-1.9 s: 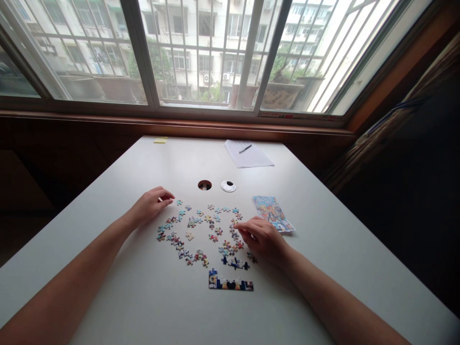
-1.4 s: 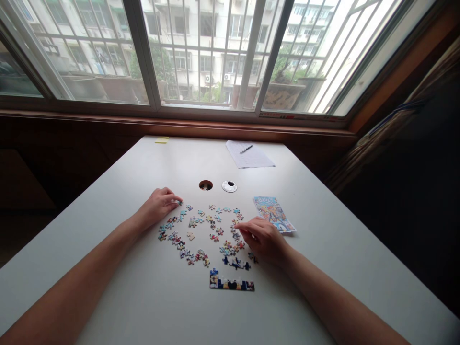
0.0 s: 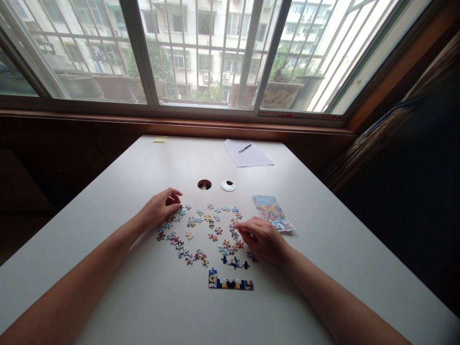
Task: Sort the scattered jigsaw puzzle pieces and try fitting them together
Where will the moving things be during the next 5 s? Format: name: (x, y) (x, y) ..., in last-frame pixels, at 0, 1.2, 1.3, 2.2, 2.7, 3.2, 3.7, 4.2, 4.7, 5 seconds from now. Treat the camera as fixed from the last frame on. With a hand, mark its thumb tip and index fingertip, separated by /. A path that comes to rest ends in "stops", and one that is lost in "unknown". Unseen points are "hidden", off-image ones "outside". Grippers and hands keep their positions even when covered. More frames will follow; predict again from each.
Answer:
left hand: (181, 205)/(182, 197) (193, 210)/(195, 211) (193, 210)/(195, 211) (193, 210)/(195, 212) (193, 210)/(195, 211) (192, 210)/(195, 211) (192, 208)/(194, 209) (182, 201)/(182, 199) stops
right hand: (241, 230)/(234, 229) (241, 230)/(234, 230) (241, 231)/(233, 230) (241, 230)/(234, 230) (241, 230)/(234, 230) (241, 230)/(233, 230) (242, 231)/(234, 230) (245, 229)/(237, 227) (253, 220)/(246, 217) (258, 214)/(251, 210)

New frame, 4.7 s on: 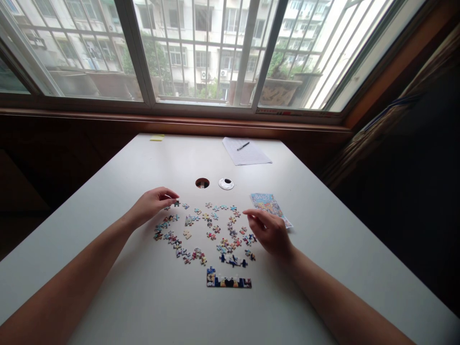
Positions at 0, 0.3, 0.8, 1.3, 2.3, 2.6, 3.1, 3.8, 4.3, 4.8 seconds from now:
left hand: (178, 201)/(178, 198) (178, 201)/(178, 199) (177, 201)/(178, 199) (179, 202)/(180, 200) (178, 203)/(180, 201) (178, 204)/(181, 202) (178, 203)/(180, 202) (172, 197)/(174, 196) (168, 207)/(169, 206) (168, 206)/(169, 207)
right hand: (251, 218)/(244, 215) (256, 212)/(249, 208) (256, 211)/(250, 208) (257, 212)/(250, 209) (246, 233)/(237, 230) stops

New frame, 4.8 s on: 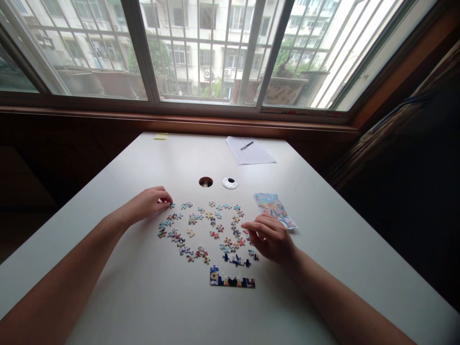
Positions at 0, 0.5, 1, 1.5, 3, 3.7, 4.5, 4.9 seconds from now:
light blue jigsaw piece: (184, 206) (184, 206) (184, 206) (185, 206) (192, 206) (197, 210) stops
left hand: (172, 204)/(172, 206) (175, 206)/(173, 206) (177, 208)/(178, 207) (184, 207)/(183, 207) (190, 223)/(197, 223) (189, 216)/(198, 215) (193, 214)/(195, 212) (193, 212)/(195, 211)
right hand: (251, 229)/(243, 228) (251, 229)/(242, 229) (250, 230)/(242, 228) (250, 230)/(241, 229) (241, 237)/(233, 235) stops

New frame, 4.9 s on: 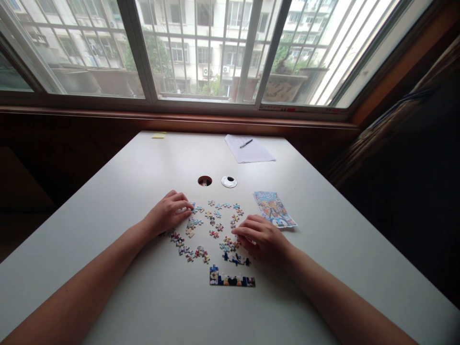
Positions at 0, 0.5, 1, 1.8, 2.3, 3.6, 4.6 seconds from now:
left hand: (191, 211)/(194, 210) (191, 211)/(194, 210) (190, 211)/(194, 210) (189, 209)/(193, 209) (191, 212)/(195, 210) (184, 196)/(188, 198) (172, 188)/(175, 187)
right hand: (241, 236)/(233, 234) (241, 237)/(232, 236) (241, 237)/(234, 235) (243, 234)/(235, 233) (242, 235)/(235, 233) (244, 234)/(235, 232) (249, 232)/(239, 230)

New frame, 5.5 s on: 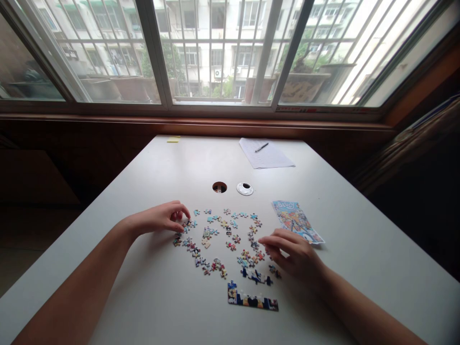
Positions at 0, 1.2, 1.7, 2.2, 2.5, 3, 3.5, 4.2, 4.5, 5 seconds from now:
dark multicolored jigsaw piece: (185, 223) (183, 219) (184, 215) stops
left hand: (185, 231)/(189, 220) (184, 220)/(183, 218) (183, 223)/(184, 215) (184, 229)/(185, 222) stops
right hand: (271, 246)/(260, 243) (270, 246)/(259, 243) (270, 246)/(259, 244) (270, 246)/(259, 244) (270, 246)/(258, 244) (270, 246)/(259, 244) (270, 242)/(261, 238) (270, 228)/(261, 215) (267, 229)/(258, 217) (266, 230)/(257, 218)

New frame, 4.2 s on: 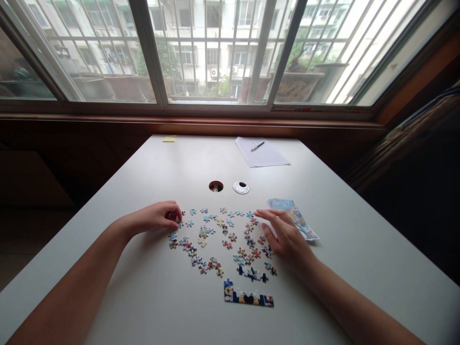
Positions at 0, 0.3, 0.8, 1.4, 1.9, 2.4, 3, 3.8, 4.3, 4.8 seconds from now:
left hand: (179, 228)/(180, 223) (179, 228)/(180, 223) (180, 228)/(180, 223) (180, 228)/(180, 223) (180, 228)/(180, 223) (179, 228)/(180, 222) (181, 213)/(181, 215) (164, 209)/(171, 207) (171, 218)/(180, 217) (171, 222)/(181, 223)
right hand: (265, 226)/(257, 213) (263, 227)/(254, 215) (262, 228)/(253, 216) (264, 228)/(253, 216) (269, 224)/(258, 215) (265, 226)/(256, 222) (260, 226)/(254, 225) (252, 207)/(247, 207) (262, 210)/(254, 211) (279, 216)/(276, 219)

